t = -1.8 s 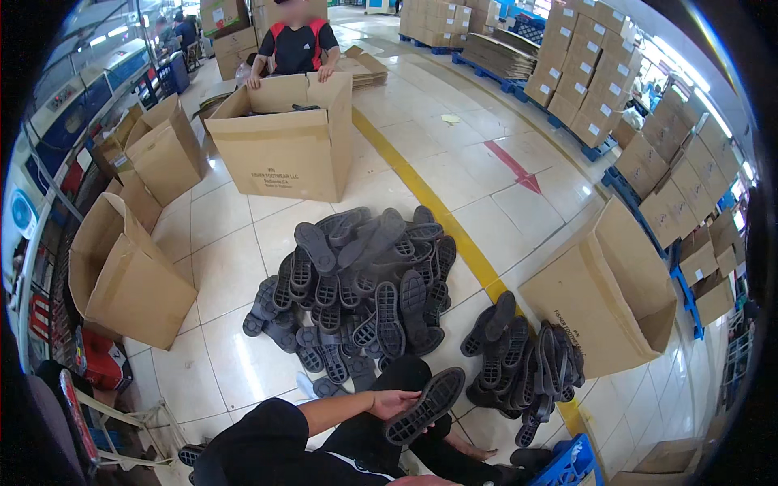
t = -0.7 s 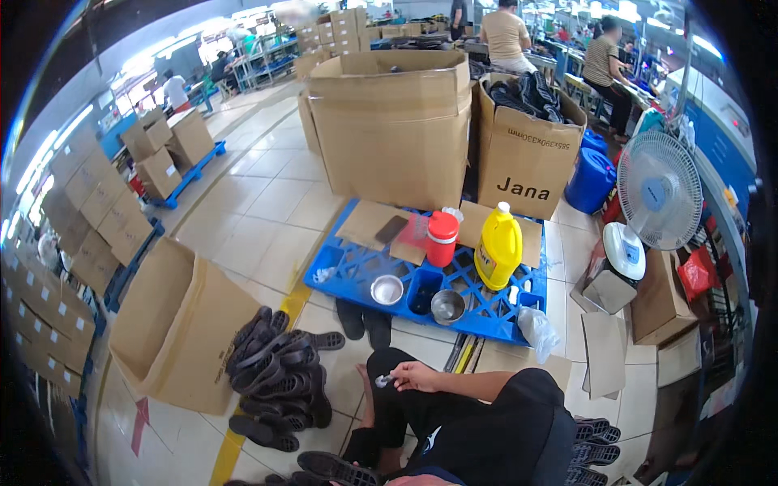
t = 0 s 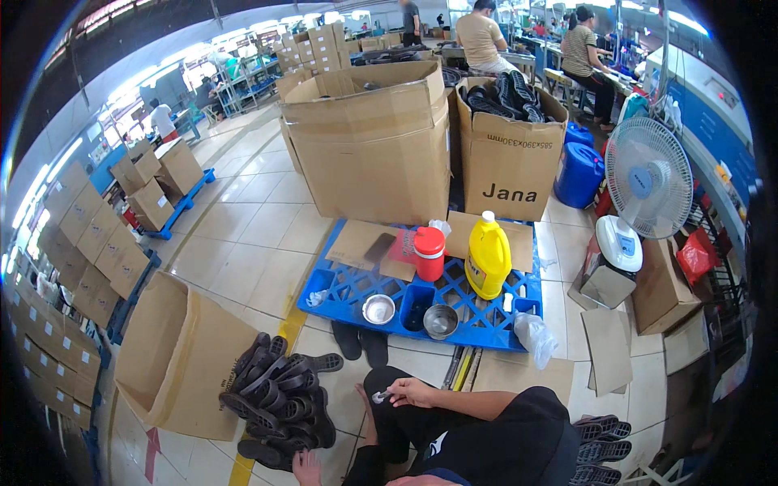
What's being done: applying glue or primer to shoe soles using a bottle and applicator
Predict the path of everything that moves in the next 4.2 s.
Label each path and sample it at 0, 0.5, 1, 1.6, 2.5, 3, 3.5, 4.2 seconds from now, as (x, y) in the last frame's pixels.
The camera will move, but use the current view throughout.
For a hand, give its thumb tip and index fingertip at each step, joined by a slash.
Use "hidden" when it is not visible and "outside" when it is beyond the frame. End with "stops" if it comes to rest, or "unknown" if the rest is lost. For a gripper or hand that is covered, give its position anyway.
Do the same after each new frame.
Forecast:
black rubber shoe sole: hidden hidden hidden hidden (346, 482) (384, 454) stops
small metal applicator with white swab: (381, 396) (380, 395) (391, 386) (403, 362) (418, 331) (462, 315) (442, 320) (469, 311)
left hand: (291, 449)/(297, 442) (274, 450)/(270, 445) outside outside (327, 473)/(323, 459) (373, 450)/(387, 443) (366, 457)/(381, 447) (365, 460)/(377, 446)
right hand: (391, 387)/(391, 391) (388, 386)/(390, 390) (397, 376)/(400, 380) (377, 334)/(376, 338) (426, 325)/(423, 328) (465, 313)/(467, 313) (446, 318)/(448, 316) (474, 306)/(477, 305)

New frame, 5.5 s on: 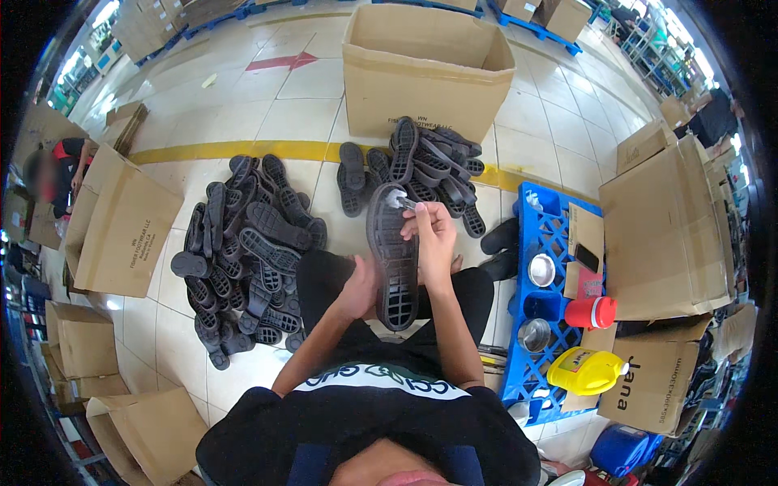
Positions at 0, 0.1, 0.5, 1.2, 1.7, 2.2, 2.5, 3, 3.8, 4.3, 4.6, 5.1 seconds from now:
black rubber shoe sole: (394, 256) (395, 255) (409, 260) (391, 261) (399, 271) (398, 267) (399, 269) (396, 270) (374, 273) (355, 260) (337, 252) (373, 259)
small metal applicator with white swab: (401, 200) (402, 198) (423, 204) (399, 205) (411, 212) (408, 208) (410, 211) (409, 211) (364, 223) (357, 289) (357, 310) (351, 198)
left hand: (367, 259)/(387, 249) (366, 256)/(390, 247) (382, 251)/(413, 253) (389, 270)/(402, 257) (371, 256)/(402, 251) (374, 254)/(401, 249) (378, 263)/(402, 252) (373, 257)/(400, 253) (351, 270)/(380, 259) (318, 262)/(348, 247) (295, 253)/(339, 232) (330, 252)/(365, 245)
right hand: (422, 205)/(415, 210) (422, 202)/(416, 207) (440, 205)/(434, 205) (414, 203)/(411, 207) (428, 209)/(422, 214) (426, 205)/(421, 213) (427, 207)/(421, 216) (425, 208)/(420, 216) (376, 224)/(379, 224) (368, 293)/(370, 286) (372, 306)/(372, 298) (382, 215)/(369, 200)

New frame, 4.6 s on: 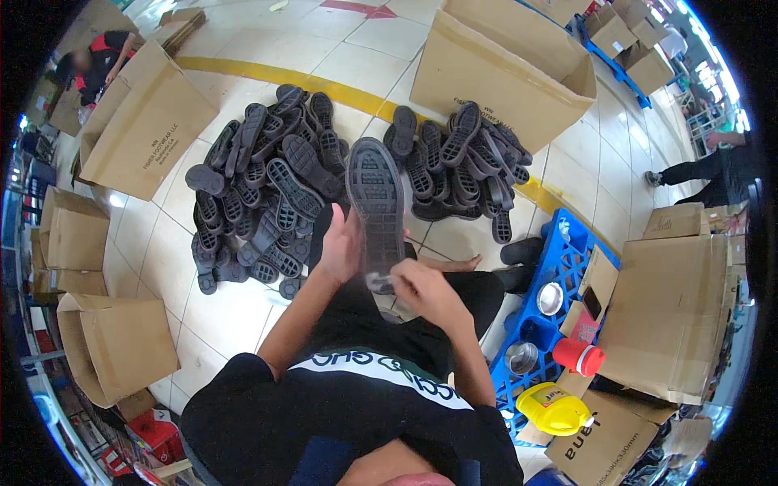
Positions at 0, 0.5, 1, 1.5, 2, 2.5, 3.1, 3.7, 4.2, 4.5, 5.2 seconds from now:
black rubber shoe sole: (377, 214) (410, 235) (400, 241) (407, 227) (411, 197) (419, 219) (394, 209) (389, 209) (373, 199) (347, 234) (349, 245)
small metal applicator with white swab: (379, 281) (415, 166) (421, 171) (436, 203) (426, 273) (428, 205) (405, 286) (409, 284) (437, 250) (472, 264) (489, 288)
left hand: (333, 200)/(385, 195) (367, 211)/(404, 217) (354, 211)/(386, 214) (362, 202)/(410, 209) (369, 178)/(420, 179) (373, 192)/(421, 193) (354, 188)/(409, 187) (349, 187)/(401, 183) (337, 181)/(383, 173) (326, 212)/(362, 210) (331, 225)/(365, 230)
right hand: (396, 281)/(398, 274) (439, 194)/(433, 174) (433, 190)/(436, 182) (447, 223)/(446, 209) (441, 288)/(437, 276) (446, 223)/(445, 211) (431, 304)/(425, 290) (434, 307)/(424, 292) (446, 269)/(449, 263) (482, 272)/(483, 273) (498, 296)/(495, 294)

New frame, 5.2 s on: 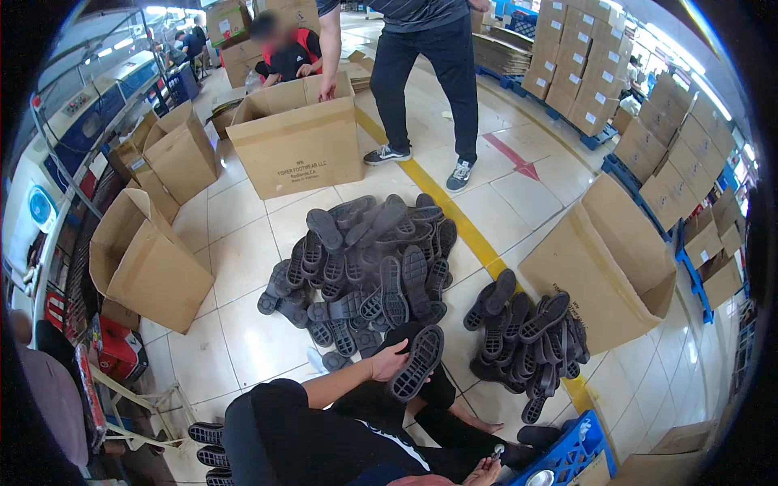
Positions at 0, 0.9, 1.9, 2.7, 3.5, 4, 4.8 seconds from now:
black rubber shoe sole: (416, 363) (416, 363) (417, 361) (546, 325) stops
left hand: (408, 338)/(432, 358) (407, 339)/(430, 358) (417, 339)/(432, 363) (450, 313)/(450, 310) (358, 335)/(346, 337) (393, 302)/(379, 307) (395, 305)/(396, 286)

